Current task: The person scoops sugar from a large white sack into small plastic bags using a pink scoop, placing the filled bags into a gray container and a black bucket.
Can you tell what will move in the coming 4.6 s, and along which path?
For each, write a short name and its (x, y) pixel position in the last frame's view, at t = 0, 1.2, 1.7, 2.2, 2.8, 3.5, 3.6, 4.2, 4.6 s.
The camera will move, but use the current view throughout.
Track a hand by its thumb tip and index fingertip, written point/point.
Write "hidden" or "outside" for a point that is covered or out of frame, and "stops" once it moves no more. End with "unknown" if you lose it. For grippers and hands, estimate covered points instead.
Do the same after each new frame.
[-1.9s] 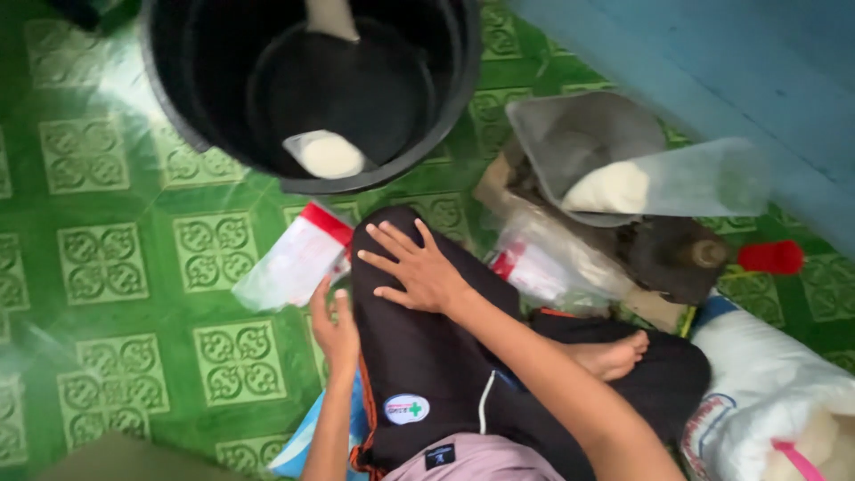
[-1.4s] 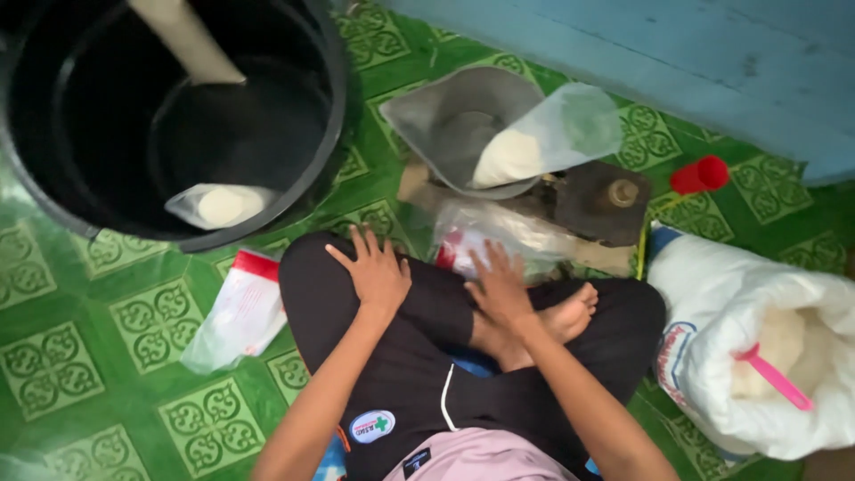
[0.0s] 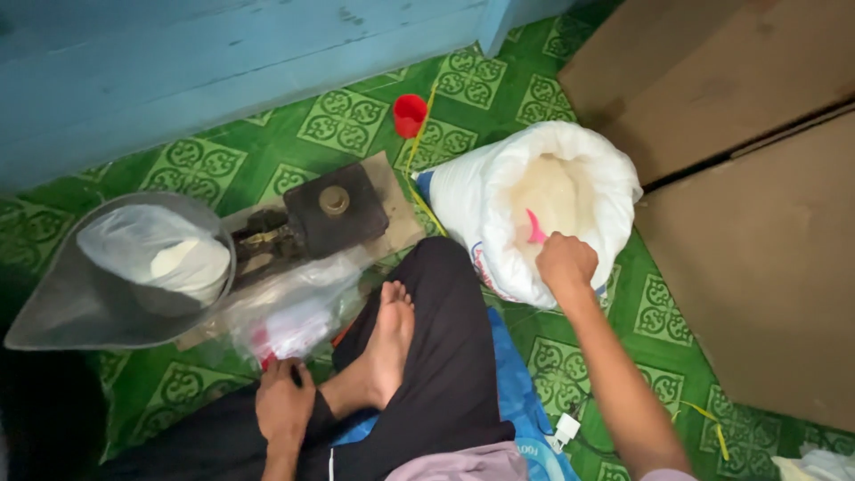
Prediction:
pink plastic scoop: (538, 234) (541, 220) (547, 210) (560, 220) (550, 227) (559, 226) (562, 222) (486, 192) (317, 212)
left hand: (300, 368)/(297, 365) (370, 313)/(382, 291) (367, 289)/(378, 285) (362, 345)/(365, 339) (382, 349)/(364, 339) (397, 350)/(359, 330) (399, 350)/(359, 328) (390, 354)/(359, 333) (375, 369)/(350, 343)
right hand: (556, 251)/(555, 250) (556, 252)/(550, 239) (558, 236)/(556, 224) (572, 243)/(574, 235) (566, 249)/(565, 240) (573, 253)/(576, 238) (577, 250)/(580, 235) (526, 209)/(524, 188) (354, 227)/(347, 201)

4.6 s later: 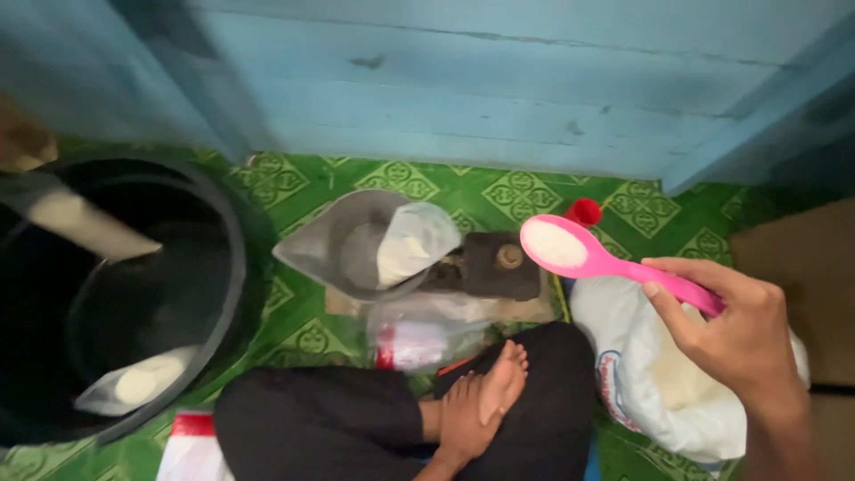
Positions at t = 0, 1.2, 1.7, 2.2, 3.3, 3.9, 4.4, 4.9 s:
pink plastic scoop: (608, 265) (473, 227) (449, 220) (436, 221) (419, 221) (416, 223) (418, 225) (426, 234)
left hand: (504, 411)/(485, 377) (469, 415)/(456, 390) stops
right hand: (650, 287)/(651, 268) (506, 236)/(506, 216) (476, 224)/(483, 215) (459, 216)/(472, 219) (437, 218)/(453, 214) (430, 219)/(443, 215) (446, 233)/(435, 228) (457, 242)/(456, 240)

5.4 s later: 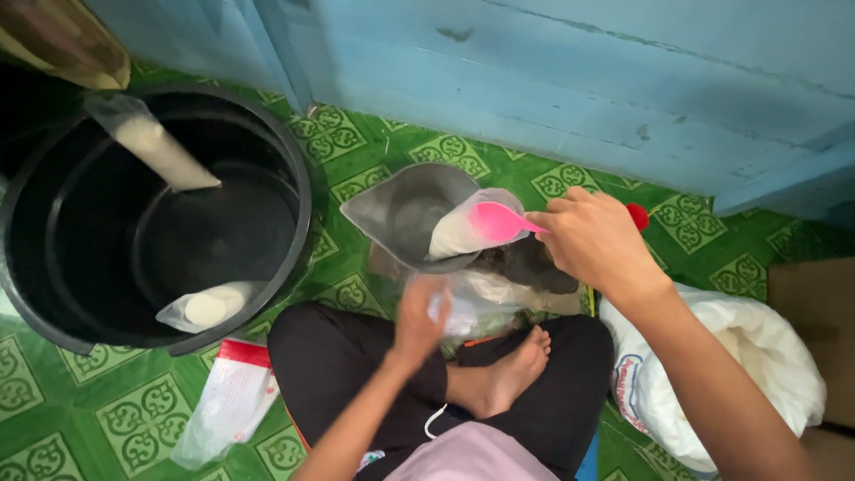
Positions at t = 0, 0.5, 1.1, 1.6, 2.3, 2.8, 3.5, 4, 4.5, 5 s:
pink plastic scoop: (512, 222) (490, 229) (522, 224) (496, 233) (512, 227) (500, 231) (490, 238) (495, 236) (522, 225) (524, 233)
clear plastic bag of sugar: (470, 226) (481, 221) (477, 226) (476, 221) (478, 223) (475, 222) (480, 222) (489, 226) (474, 227) (475, 233)
left hand: (450, 297)/(449, 286) (474, 222)/(477, 215) (463, 217)/(465, 212) (497, 253)/(486, 233) (485, 252)/(487, 251) (494, 258)/(487, 238) (471, 235)/(467, 206) (485, 233)/(482, 225) (466, 236)/(458, 213) (457, 230)/(474, 206)
right hand: (542, 237)/(541, 232) (514, 230)/(521, 229) (554, 232)/(550, 224) (514, 240)/(518, 229) (538, 224)/(532, 215) (529, 232)/(523, 220) (526, 242)/(524, 236) (525, 234)/(523, 228) (560, 231)/(558, 220) (560, 239)/(553, 225)

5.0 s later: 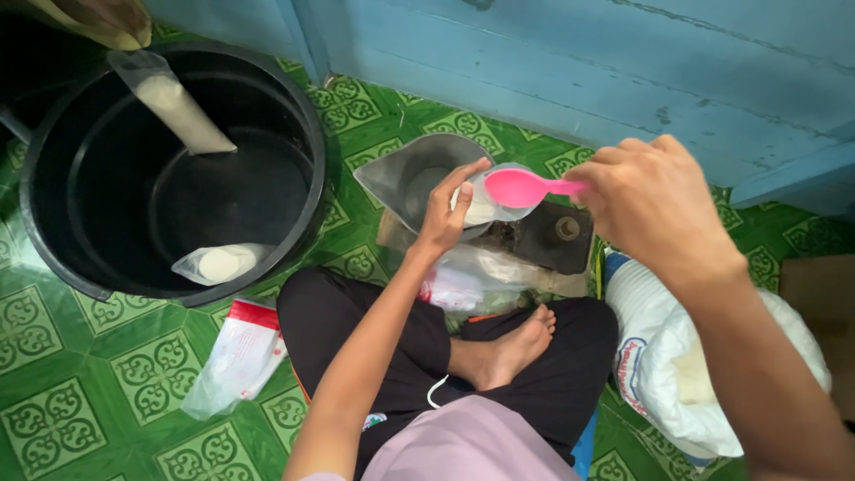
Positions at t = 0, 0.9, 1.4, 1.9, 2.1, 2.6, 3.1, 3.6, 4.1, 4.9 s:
pink plastic scoop: (537, 187) (521, 181) (535, 182) (708, 216) (742, 259) (753, 402) (730, 362) (743, 372) (744, 381) (747, 388)
left hand: (470, 184)/(488, 164) (473, 182)/(493, 158) (448, 187)/(467, 158) (424, 274)/(427, 268) (431, 310)/(433, 308) (444, 315)/(444, 319) (541, 314)/(546, 314) (542, 314)/(546, 311) (547, 315)/(551, 312) (536, 323)/(532, 308)
right hand: (573, 194)/(567, 180) (561, 196)/(554, 195) (572, 193)/(572, 188) (742, 247)/(763, 226) (772, 294)/(794, 279) (743, 427)/(736, 429) (712, 398)/(716, 386) (738, 408)/(735, 396) (746, 413)/(733, 409) (741, 415)/(749, 410)

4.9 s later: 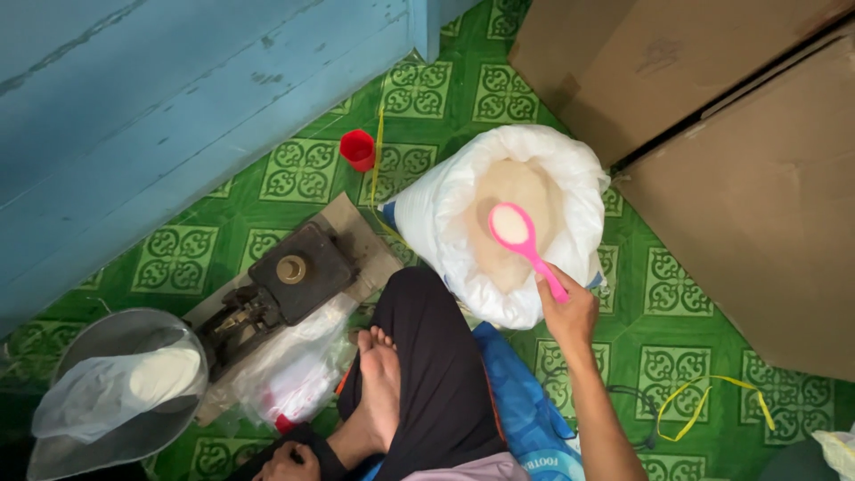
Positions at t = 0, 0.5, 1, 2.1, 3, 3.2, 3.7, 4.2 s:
pink plastic scoop: (528, 249) (510, 239) (325, 298) (17, 448) (31, 431) (35, 428) (43, 429) (54, 423)
left hand: (367, 355)/(364, 334) (288, 448)/(292, 445) (276, 462)/(279, 463) (265, 462)/(268, 466) stops
right hand: (541, 279)/(545, 263) (543, 266)/(541, 245) (365, 309)/(355, 279) (24, 454)/(35, 413) (21, 440)/(60, 399) (23, 435)/(64, 393) (27, 444)/(69, 396) (59, 430)/(66, 400)

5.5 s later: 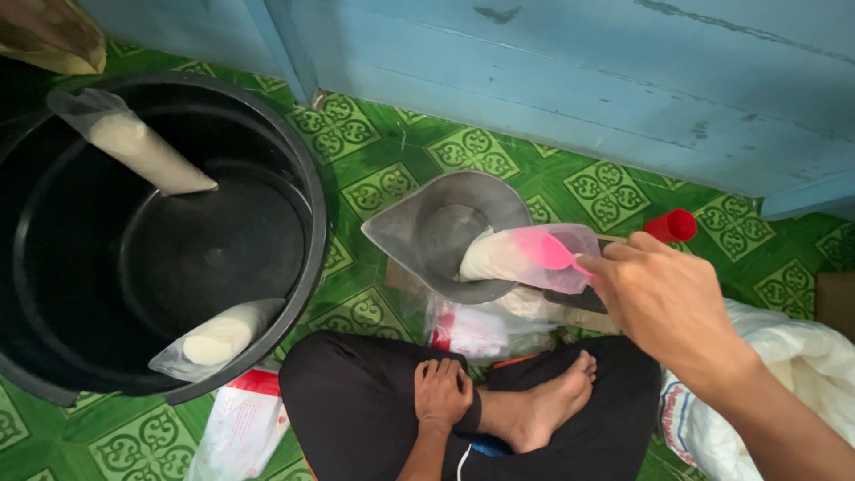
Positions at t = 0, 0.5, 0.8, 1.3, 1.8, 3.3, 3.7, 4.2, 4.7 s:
pink plastic scoop: (562, 258) (567, 266) (596, 276) (757, 315) outside (833, 415) (804, 379) (801, 414) (798, 384)
left hand: (462, 374)/(458, 377) (463, 374)/(459, 377) (463, 374)/(458, 378) (465, 378)/(462, 380) (467, 384)/(466, 383) (603, 389)/(586, 359) (598, 393)/(584, 358) (601, 396)/(588, 358) (590, 389)/(578, 356)
right hand: (586, 273)/(582, 264) (608, 288)/(594, 272) (636, 303)/(624, 281) (789, 358)/(815, 323) outside (817, 459)/(827, 438) (782, 397)/(776, 393) (792, 464)/(796, 428) (792, 436)/(804, 403)

